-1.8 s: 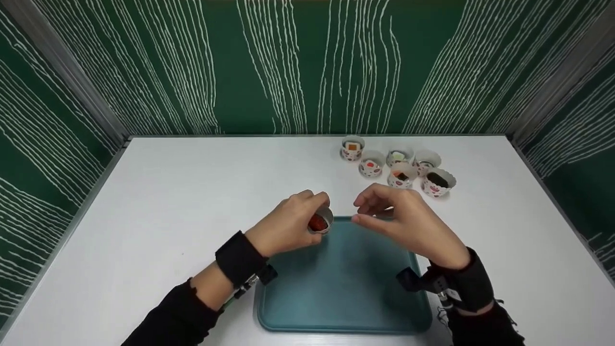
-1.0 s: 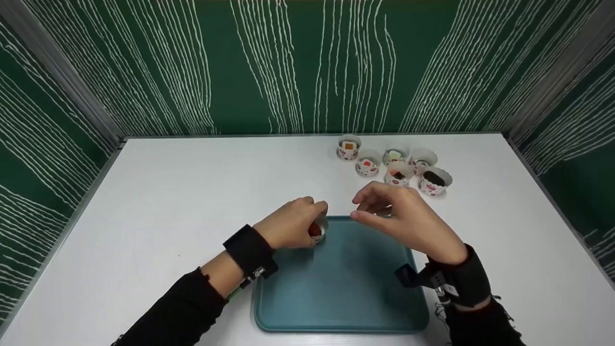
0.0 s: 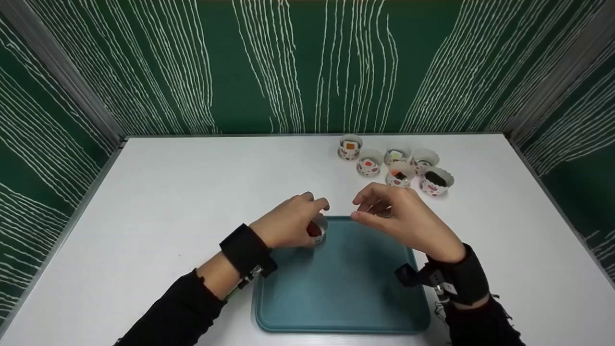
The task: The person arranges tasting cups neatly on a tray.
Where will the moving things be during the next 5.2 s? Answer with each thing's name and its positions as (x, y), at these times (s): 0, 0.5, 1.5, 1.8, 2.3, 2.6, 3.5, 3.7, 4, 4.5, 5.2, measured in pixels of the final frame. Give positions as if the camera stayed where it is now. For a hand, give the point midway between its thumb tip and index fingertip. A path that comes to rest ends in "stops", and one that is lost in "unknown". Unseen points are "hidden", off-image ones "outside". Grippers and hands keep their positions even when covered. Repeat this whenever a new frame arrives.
paper cup with orange-centered square sushi: (350, 147) (350, 147) (350, 147) (350, 147) (350, 147) (345, 146) (330, 157) (329, 157) (329, 160) (339, 162) (356, 175)
left hand: (336, 223) (329, 209) (313, 201) (308, 199) (308, 200) (307, 200) (306, 198) (306, 198) (306, 199) (310, 203) (314, 204)
right hand: (365, 210) (365, 211) (366, 183) (361, 149) (357, 139) (351, 144) (338, 151) (337, 154) (337, 157) (345, 158) (362, 170)

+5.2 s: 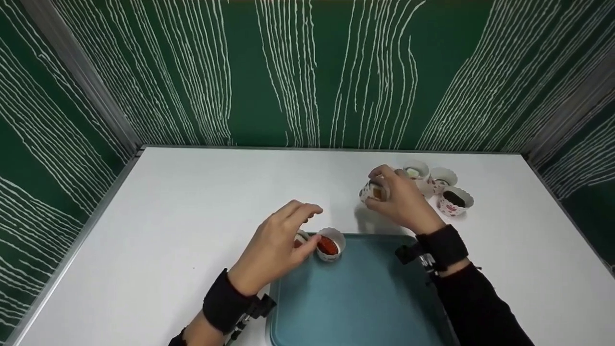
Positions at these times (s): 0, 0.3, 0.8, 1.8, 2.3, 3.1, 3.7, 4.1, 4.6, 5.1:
paper cup with orange-centered square sushi: (375, 193) (380, 200) (393, 211) (404, 214) (392, 222) (383, 224) (375, 223) (365, 224) (359, 229) (357, 234)
left hand: (334, 223) (334, 224) (336, 224) (369, 217) (383, 223) (386, 225) (376, 221) (377, 222) (382, 225) (377, 231)
right hand: (381, 188) (385, 196) (398, 204) (406, 205) (395, 214) (386, 216) (390, 221) (393, 224) (388, 230) (397, 229)

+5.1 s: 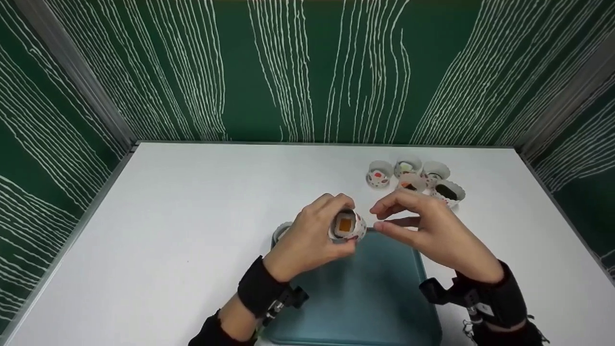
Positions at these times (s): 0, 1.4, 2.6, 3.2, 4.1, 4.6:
paper cup with orange-centered square sushi: (347, 226) (368, 241) (361, 240) stops
left hand: (367, 223) (382, 242) (391, 227) (349, 195) (330, 198) (332, 202)
right hand: (387, 221) (426, 201) (423, 198) (418, 198) (415, 193) (393, 172)

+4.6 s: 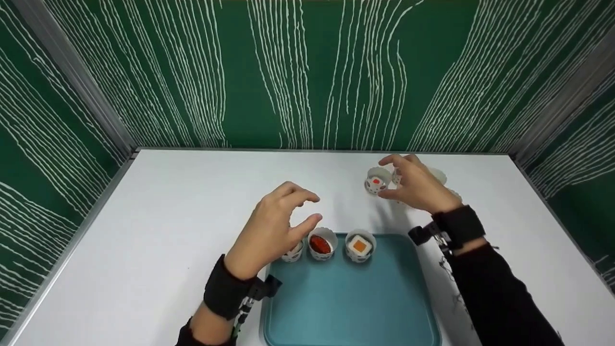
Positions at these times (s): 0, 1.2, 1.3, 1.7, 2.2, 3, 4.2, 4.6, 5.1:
paper cup with red-dot round sushi: (378, 181) (372, 180) (372, 180) (370, 184) (366, 187) (366, 195) (354, 218) (353, 220) (348, 215)
left hand: (332, 208) (336, 216) (336, 215) (336, 214) (337, 211) (338, 210) (356, 221) (356, 220) (351, 215)
right hand: (391, 178) (376, 179) (375, 179) (376, 182) (372, 186) (370, 192) (361, 212) stops

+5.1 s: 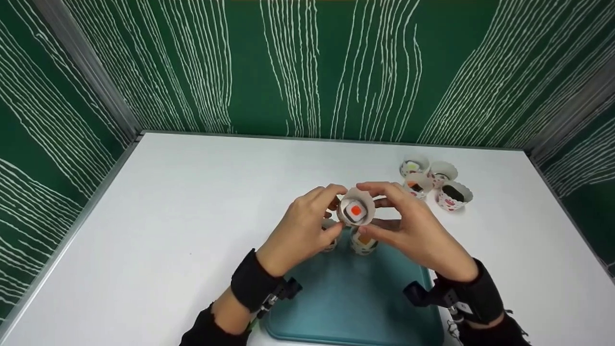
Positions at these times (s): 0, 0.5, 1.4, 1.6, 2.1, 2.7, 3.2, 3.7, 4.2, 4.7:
paper cup with red-dot round sushi: (356, 208) (345, 213) (353, 226) (360, 222) (389, 223) (414, 238) (411, 243) stops
left hand: (358, 207) (365, 210) (371, 224) (380, 223) (408, 228) (428, 240) stops
right hand: (371, 208) (373, 211) (428, 205) (452, 203) (497, 192) (501, 193) (496, 192) (489, 191) stops

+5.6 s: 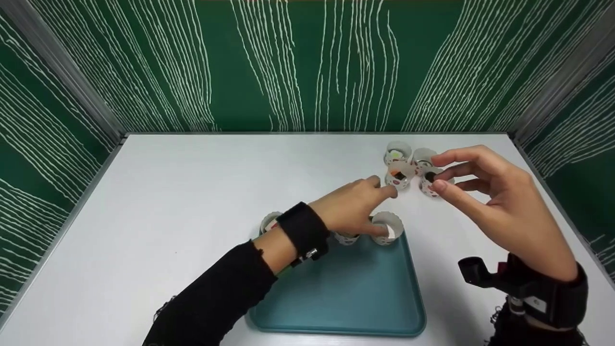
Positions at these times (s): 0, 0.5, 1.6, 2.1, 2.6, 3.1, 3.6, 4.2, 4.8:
left hand: (403, 214) (362, 194) (309, 207) (308, 212) stops

